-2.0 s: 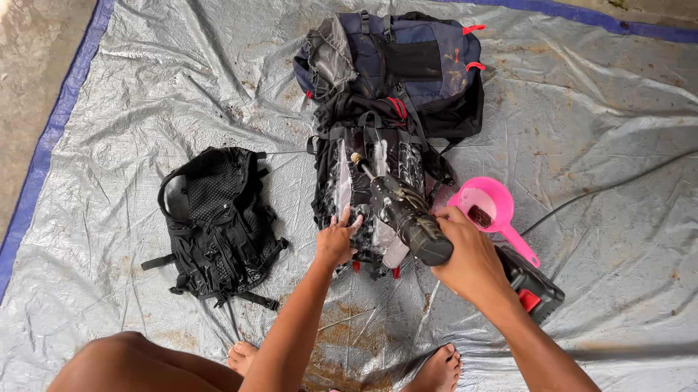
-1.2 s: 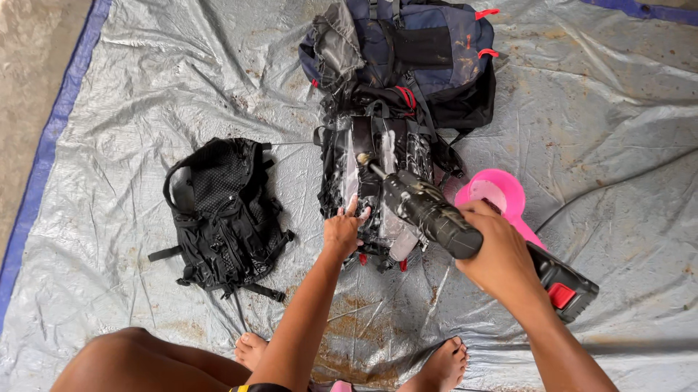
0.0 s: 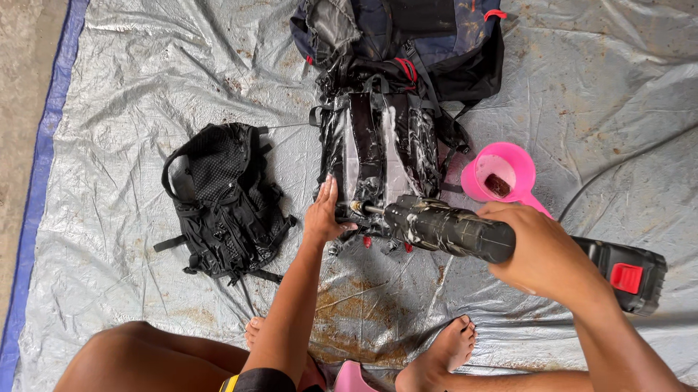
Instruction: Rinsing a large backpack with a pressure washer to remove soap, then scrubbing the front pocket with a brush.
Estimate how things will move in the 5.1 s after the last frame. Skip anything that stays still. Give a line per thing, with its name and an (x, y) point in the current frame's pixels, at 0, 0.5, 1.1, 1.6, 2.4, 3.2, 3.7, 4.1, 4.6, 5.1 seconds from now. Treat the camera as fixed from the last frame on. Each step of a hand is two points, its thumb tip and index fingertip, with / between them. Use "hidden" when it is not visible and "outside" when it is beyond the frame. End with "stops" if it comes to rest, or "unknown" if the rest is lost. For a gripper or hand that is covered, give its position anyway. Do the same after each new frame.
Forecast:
black cordless pressure washer gun: (476, 236) (471, 245) (418, 263) (474, 267) (468, 230) (458, 203) (485, 232) (492, 244) (456, 263) (508, 265)
left hand: (357, 230)/(333, 177) (347, 223)/(349, 181) (357, 201)/(353, 167) (360, 209)/(365, 182) (366, 219)/(354, 198) (372, 226)/(374, 178) (371, 225)/(375, 176) (375, 222)/(371, 175) (372, 220)/(370, 175) (338, 209)/(371, 176)
right hand: (506, 252)/(477, 237) (509, 263)/(489, 259) (427, 295)/(426, 263) (500, 291)/(496, 278) (483, 252)/(481, 244) (473, 222)/(472, 215) (501, 253)/(496, 242) (504, 257)/(504, 254) (462, 272)/(472, 268) (517, 281)/(520, 275)

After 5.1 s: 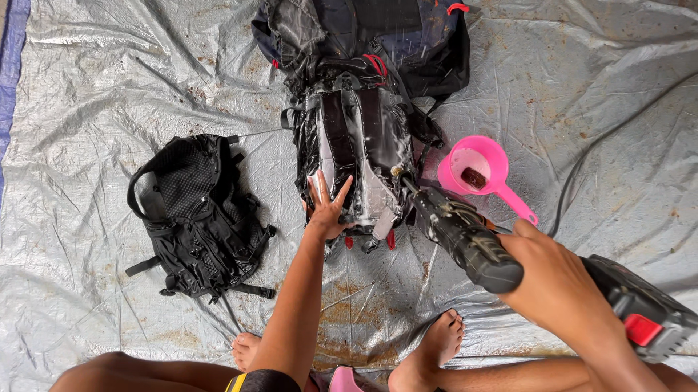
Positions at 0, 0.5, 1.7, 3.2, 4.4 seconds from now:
black cordless pressure washer gun: (485, 259) (486, 278) (471, 256) (478, 244) (475, 273)
left hand: (318, 212)/(349, 177) (372, 218)/(348, 176) (383, 220)/(372, 187) (370, 211)/(363, 179) (324, 205)/(335, 165)
right hand: (495, 274)/(498, 267) (492, 289)/(495, 288) (475, 264)/(474, 256) (485, 257)/(485, 251) (483, 284)/(491, 286)

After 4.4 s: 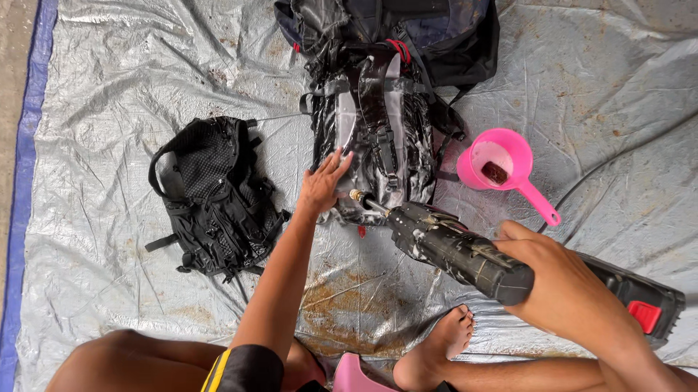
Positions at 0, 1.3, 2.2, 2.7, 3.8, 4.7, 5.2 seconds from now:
black cordless pressure washer gun: (493, 271) (525, 276) (528, 237) (522, 217) (495, 241) (480, 248) (479, 250)
left hand: (339, 194)/(352, 154) (368, 195)/(372, 149) (368, 186)/(389, 166) (361, 186)/(389, 166) (356, 190)/(384, 173) (366, 213)/(362, 186) (339, 182)/(332, 164)
right hand: (500, 282)/(509, 285) (550, 290)/(546, 295) (551, 260)/(546, 254) (534, 238)/(544, 234) (505, 257)/(509, 251) (498, 267)/(494, 259) (500, 260)/(498, 265)

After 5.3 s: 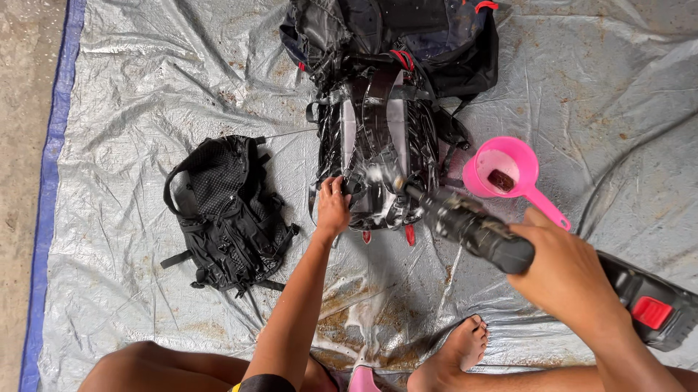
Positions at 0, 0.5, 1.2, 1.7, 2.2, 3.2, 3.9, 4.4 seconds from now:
black cordless pressure washer gun: (499, 247) (519, 252) (540, 231) (533, 212) (460, 221) (456, 225) stops
left hand: (348, 195)/(339, 177) (340, 209)/(343, 162) (342, 199)/(351, 166) (346, 201)/(351, 166) (355, 198)/(353, 165) (355, 199)/(355, 163) (367, 182)/(334, 144) (370, 175)/(333, 143)
right hand: (517, 260)/(516, 260) (522, 267)/(532, 270) (561, 250)/(561, 257) (551, 232)/(550, 237) (465, 237)/(475, 227) (471, 249)/(466, 226) (381, 175)/(427, 157) (381, 175)/(423, 145)

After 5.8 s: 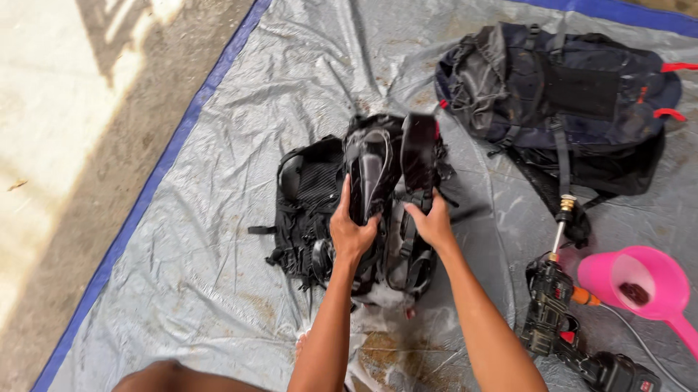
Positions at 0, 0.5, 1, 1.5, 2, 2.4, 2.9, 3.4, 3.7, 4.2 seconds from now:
black and grey hiking backpack: (390, 207) (347, 206) (327, 204) (316, 207) (311, 194) stops
navy backpack with red loops: (556, 89) (556, 89) (556, 89) (556, 89) (556, 89) (556, 89) (536, 85) (533, 94) (535, 96) (537, 111)
left hand: (379, 216)/(347, 172) (332, 219)/(294, 190) (313, 215)/(276, 193) (353, 209)/(333, 190) (467, 218)/(473, 198) (530, 169)/(501, 146) (508, 125)/(486, 139) (495, 144)/(488, 155) (493, 145)/(489, 147) (486, 137)/(477, 141)
right hand: (408, 203)/(417, 188) (344, 212)/(358, 178) (324, 219)/(333, 173) (367, 231)/(362, 213) (477, 227)/(479, 212) (527, 178)/(550, 160) (508, 153)/(523, 156) (531, 156)/(534, 160) (555, 141)/(555, 153) (582, 149)/(601, 170)

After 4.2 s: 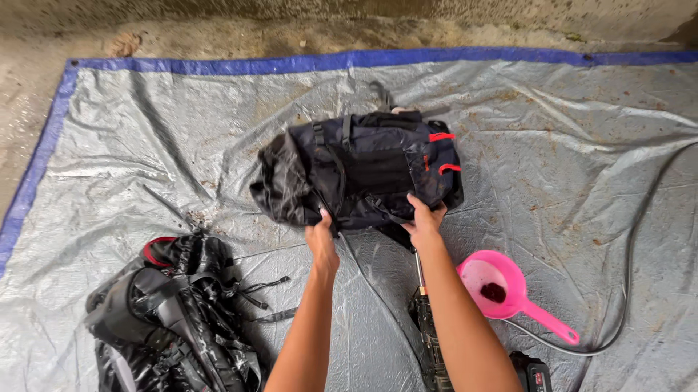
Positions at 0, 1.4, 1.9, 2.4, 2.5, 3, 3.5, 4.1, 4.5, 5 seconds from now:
navy backpack with red loops: (356, 170) (330, 271) (311, 316) (327, 352) (328, 356) (339, 359) (336, 335) (341, 310) stops
plain black backpack: (449, 198) (449, 198) (449, 198) (449, 198) (449, 198) (449, 198) (449, 198) (449, 198) (369, 174) (364, 172)
left hand: (327, 207)/(324, 211) (306, 295)/(269, 271) (266, 333)/(249, 298) (295, 347)/(265, 322) (313, 346)/(274, 328) (344, 357)/(308, 319) (343, 310)/(307, 297) (356, 270)/(329, 247) (351, 272)/(325, 252) (358, 276)/(328, 253)
right hand: (407, 189)/(433, 197) (377, 268)/(408, 236) (364, 342)/(407, 277) (378, 340)/(399, 347) (378, 303)/(389, 303) (378, 329)/(408, 298) (351, 272)/(356, 243) (390, 227)/(385, 219) (402, 230)/(382, 202) (373, 239)/(360, 227)

